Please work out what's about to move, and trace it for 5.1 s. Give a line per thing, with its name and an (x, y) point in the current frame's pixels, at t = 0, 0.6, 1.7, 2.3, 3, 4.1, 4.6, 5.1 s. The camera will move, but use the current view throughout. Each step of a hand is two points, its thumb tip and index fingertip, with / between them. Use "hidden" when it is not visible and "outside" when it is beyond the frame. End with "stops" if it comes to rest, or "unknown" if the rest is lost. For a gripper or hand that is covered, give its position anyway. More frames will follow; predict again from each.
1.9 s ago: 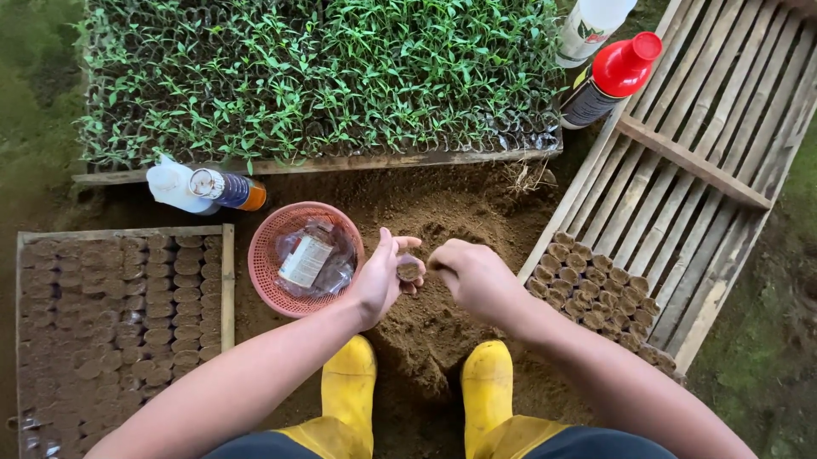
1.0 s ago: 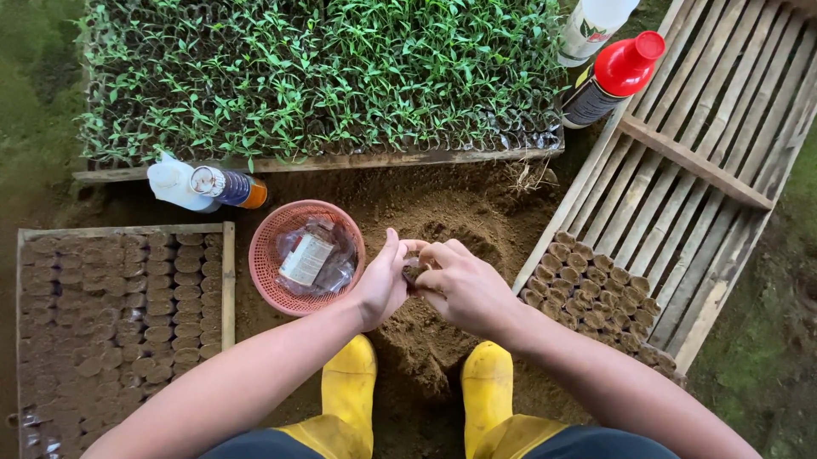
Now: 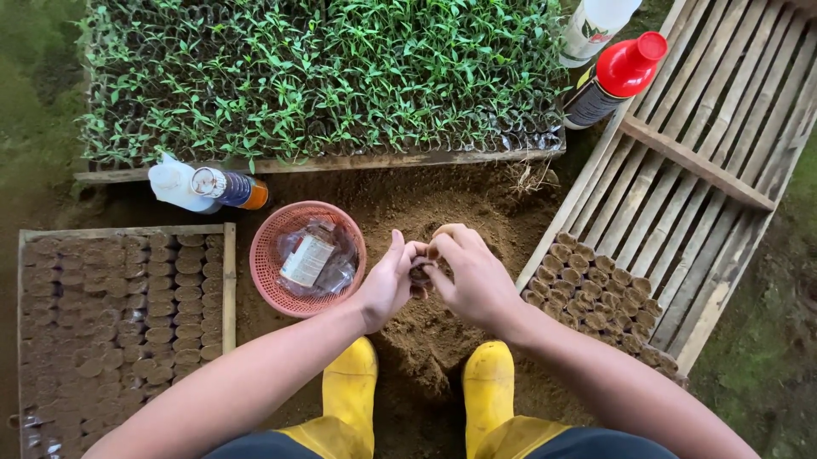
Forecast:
left hand: (390, 230)/(435, 255) (395, 232)/(438, 250) (439, 287)/(447, 261) (440, 279)/(452, 269) (439, 294)/(453, 273) (442, 287)/(455, 264) (435, 267)/(434, 250) (435, 288)/(436, 249)
right hand: (431, 273)/(434, 262) (423, 272)/(436, 257) (435, 269)/(435, 268) (429, 280)/(437, 261) (424, 288)/(438, 257) (427, 275)/(439, 251) (474, 248)/(455, 239) (449, 310)/(442, 306)

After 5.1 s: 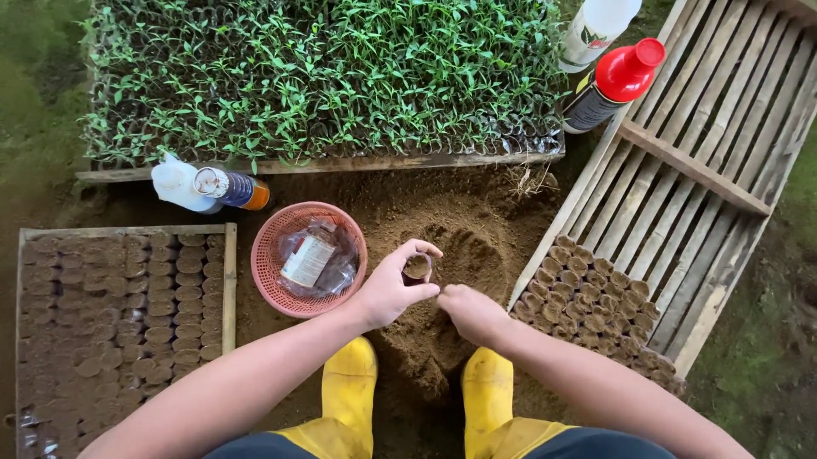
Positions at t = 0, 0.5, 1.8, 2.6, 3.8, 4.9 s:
right hand: (450, 312)/(443, 309) (434, 278)/(415, 276) (429, 274)/(427, 245) (427, 262)/(427, 231) (424, 273)/(427, 236) (421, 278)/(424, 236)

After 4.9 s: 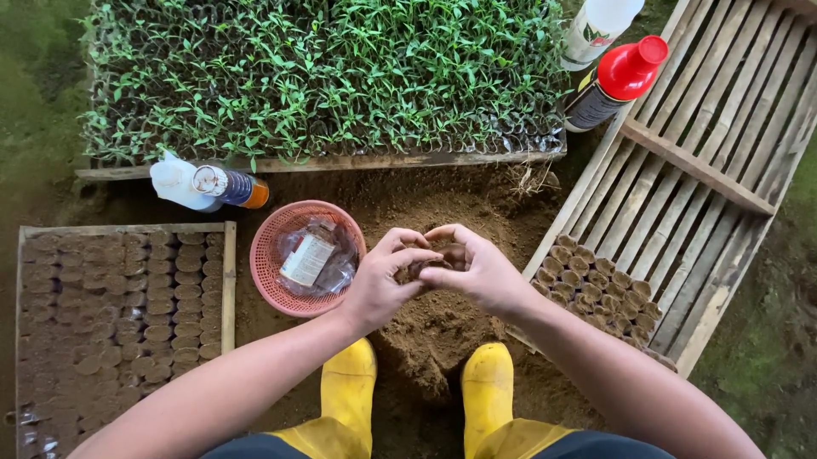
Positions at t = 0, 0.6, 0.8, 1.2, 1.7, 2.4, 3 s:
small soil-filled plastic seedling bag: (421, 266) (420, 268) (419, 268) (419, 269) (429, 260) (492, 241) (581, 236)
left hand: (436, 278)/(439, 256) (434, 284)/(438, 258) (435, 282)/(436, 252) (435, 287)/(440, 259) (436, 270)/(439, 247) (489, 255)/(502, 230) (569, 248)/(584, 222)
right hand: (420, 280)/(423, 237) (424, 275)/(425, 239) (423, 272)/(423, 237) (420, 277)/(423, 237) (467, 251)/(447, 241) (512, 242)/(516, 231) (605, 248)/(600, 252)

